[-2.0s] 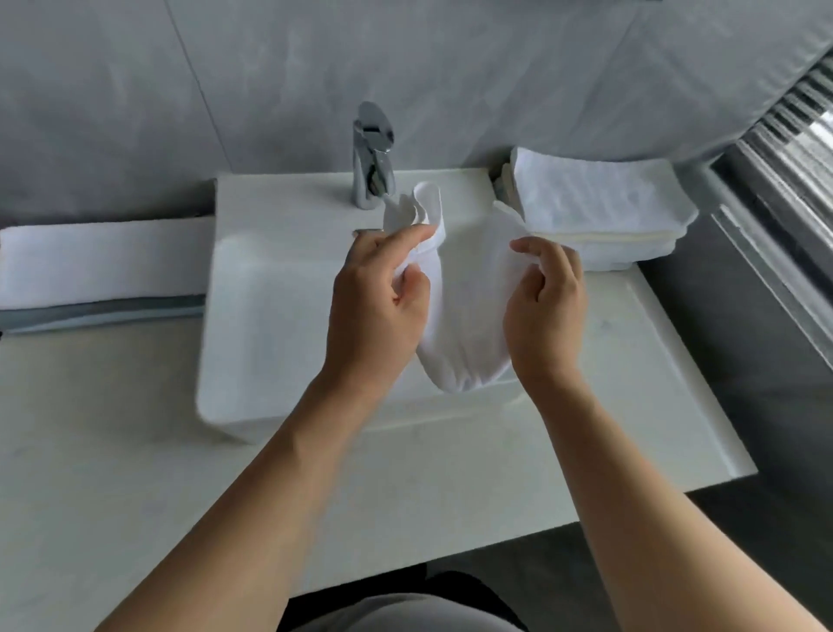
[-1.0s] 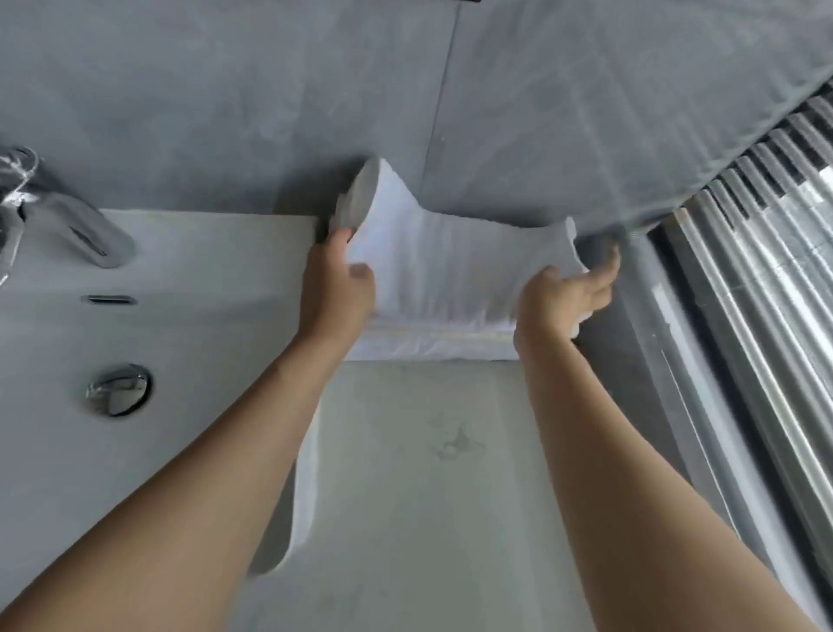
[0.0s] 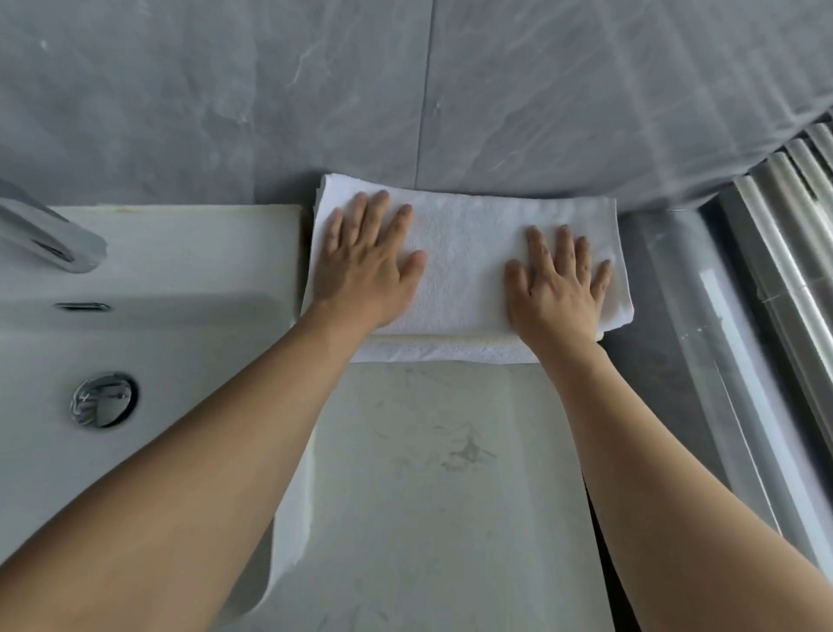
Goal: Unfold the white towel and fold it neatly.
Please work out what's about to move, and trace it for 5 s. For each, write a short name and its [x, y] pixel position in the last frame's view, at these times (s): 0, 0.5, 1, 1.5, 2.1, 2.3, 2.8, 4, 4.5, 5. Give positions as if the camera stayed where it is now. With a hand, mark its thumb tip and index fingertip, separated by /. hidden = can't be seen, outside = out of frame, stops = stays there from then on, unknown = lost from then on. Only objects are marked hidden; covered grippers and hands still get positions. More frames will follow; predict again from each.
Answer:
white towel: outside outside outside outside outside outside outside outside outside [388, 262]
left hand: [414, 249]/[400, 201] [356, 279]/[329, 230] [88, 436]/[68, 376] outside outside outside outside outside outside [198, 229]/[187, 221]
right hand: [520, 264]/[538, 226] [484, 299]/[502, 262] [168, 444]/[191, 380] outside outside outside outside outside [84, 521]/[42, 502] [534, 264]/[535, 237]

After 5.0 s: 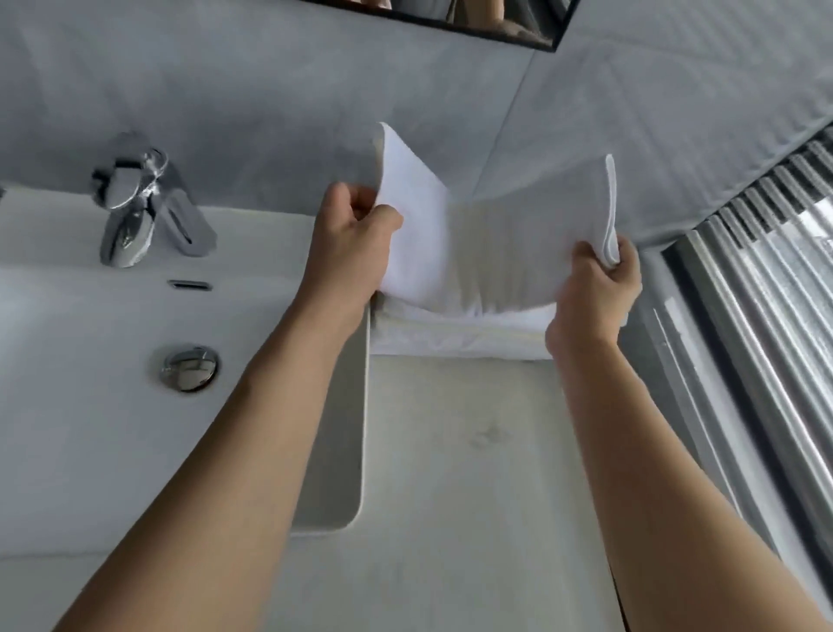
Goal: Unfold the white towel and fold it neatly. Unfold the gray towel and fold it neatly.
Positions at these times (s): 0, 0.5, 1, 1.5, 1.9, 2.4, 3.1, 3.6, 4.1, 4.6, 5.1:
white towel: [488, 250] [508, 263] stops
left hand: [393, 213]/[382, 208] [400, 249]/[398, 232] [412, 264]/[395, 233] [295, 328]/[272, 298] outside outside outside outside outside outside outside
right hand: [579, 259]/[584, 240] [602, 295]/[626, 271] [556, 288]/[582, 270] [382, 345]/[392, 307] [87, 412]/[97, 362] outside unknown

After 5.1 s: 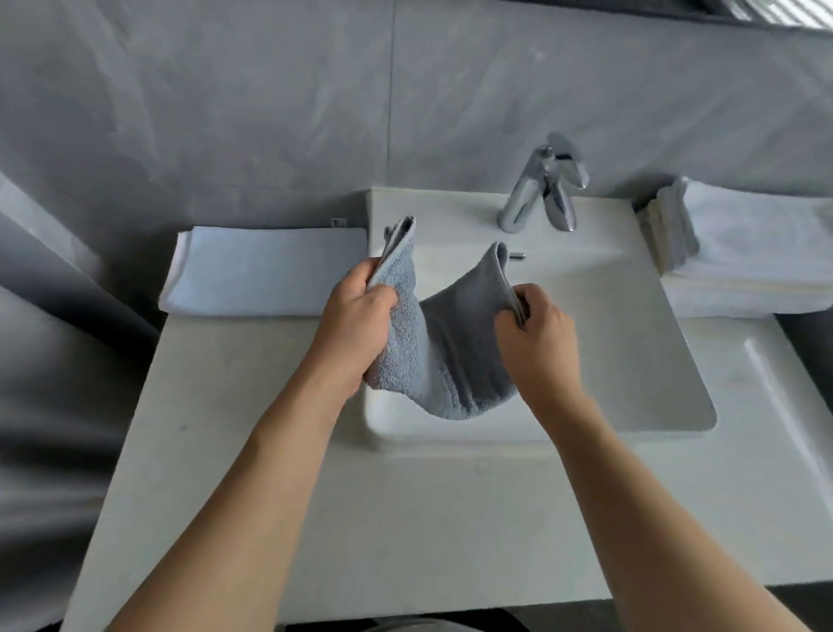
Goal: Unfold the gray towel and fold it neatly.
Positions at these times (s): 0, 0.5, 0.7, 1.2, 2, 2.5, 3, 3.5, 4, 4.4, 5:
gray towel: [445, 352] [600, 372] [669, 356] outside [770, 225] [758, 222] stops
left hand: [390, 298]/[410, 281] [583, 316]/[590, 301] [657, 299]/[676, 282] outside [720, 218]/[706, 185] [737, 223]/[709, 192] [701, 280]/[674, 253] [534, 315]/[517, 285] [317, 315]/[301, 289] [180, 306]/[168, 289] [198, 274]/[188, 277]
right hand: [513, 316]/[505, 310] [679, 342]/[666, 339] [765, 330]/[754, 325] outside outside [814, 242]/[823, 222] [758, 303]/[753, 272] [600, 332]/[597, 296] [400, 315]/[390, 289] [284, 296]/[286, 298] [337, 279]/[342, 281]

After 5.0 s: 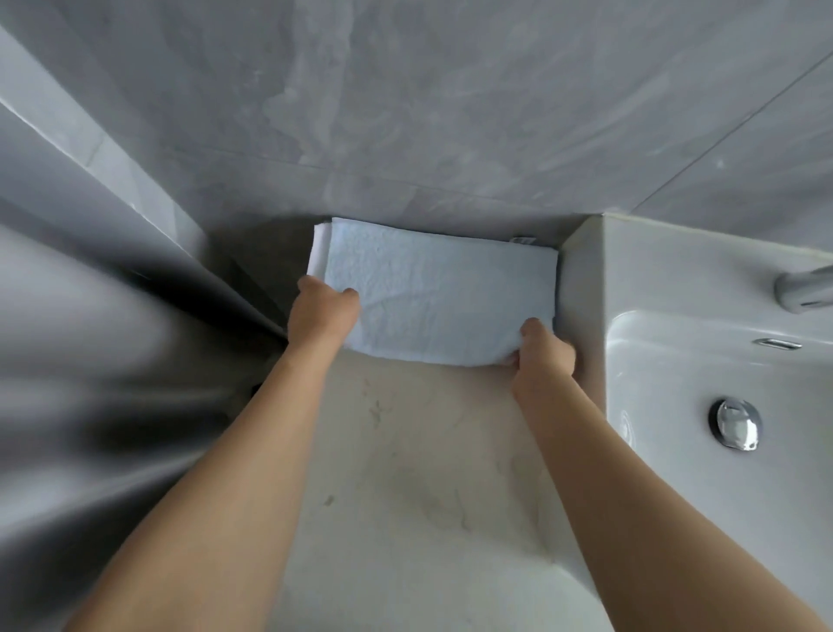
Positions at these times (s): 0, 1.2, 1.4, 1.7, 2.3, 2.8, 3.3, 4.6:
light blue towel: [442, 296] [792, 580] outside outside outside outside outside outside
left hand: [344, 296]/[326, 292] outside/[811, 568] outside outside outside outside outside outside
right hand: [524, 331]/[524, 330] outside outside outside outside outside outside outside

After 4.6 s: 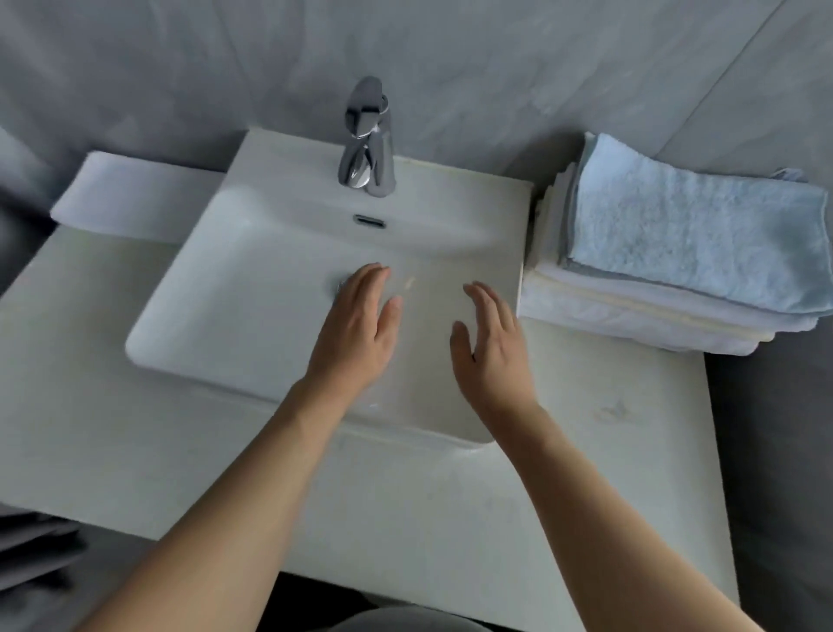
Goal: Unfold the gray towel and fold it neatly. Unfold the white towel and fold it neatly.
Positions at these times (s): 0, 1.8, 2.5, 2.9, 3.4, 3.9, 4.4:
white towel: [137, 198] [164, 198] [121, 212] [127, 244] [339, 343] [579, 329] [770, 238]
left hand: [391, 298]/[381, 274] [92, 181]/[86, 178] [67, 156]/[74, 151] [69, 159]/[122, 165] [290, 255]/[302, 247] [535, 252]/[526, 246] [725, 130]/[719, 116]
right hand: [462, 325]/[468, 290] [211, 210]/[223, 217] [175, 201]/[170, 202] [173, 250]/[159, 241] [402, 353]/[405, 351] [669, 340]/[683, 337] outside

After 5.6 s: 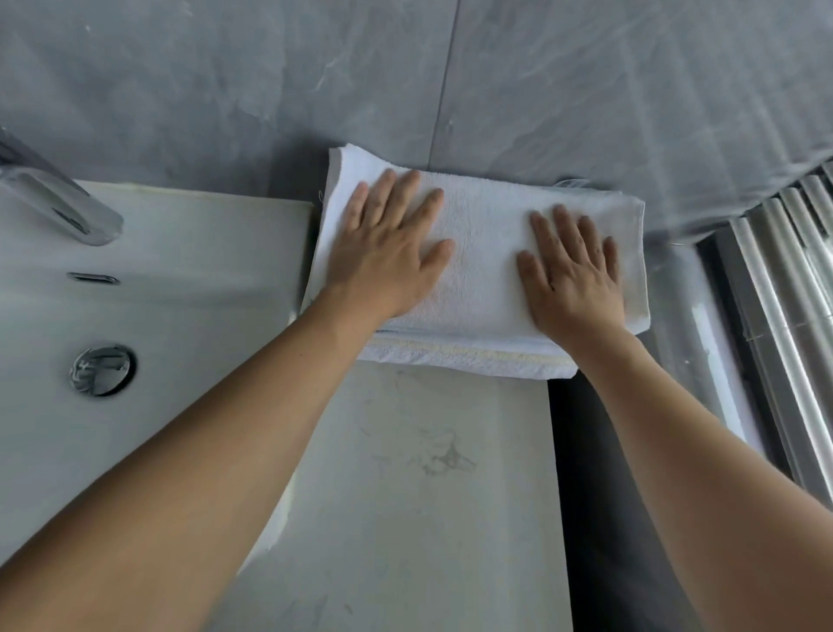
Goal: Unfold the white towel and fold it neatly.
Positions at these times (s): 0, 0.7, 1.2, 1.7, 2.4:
white towel: [484, 254] [484, 243] [492, 244] [501, 244] [494, 246]
left hand: [445, 239]/[433, 184] [344, 221]/[342, 241] [369, 190]/[371, 226] [355, 162]/[355, 204] [360, 147]/[354, 180]
right hand: [527, 253]/[539, 211] [508, 269]/[474, 321] [459, 259]/[463, 341] [519, 266]/[484, 314] [618, 287]/[576, 346]

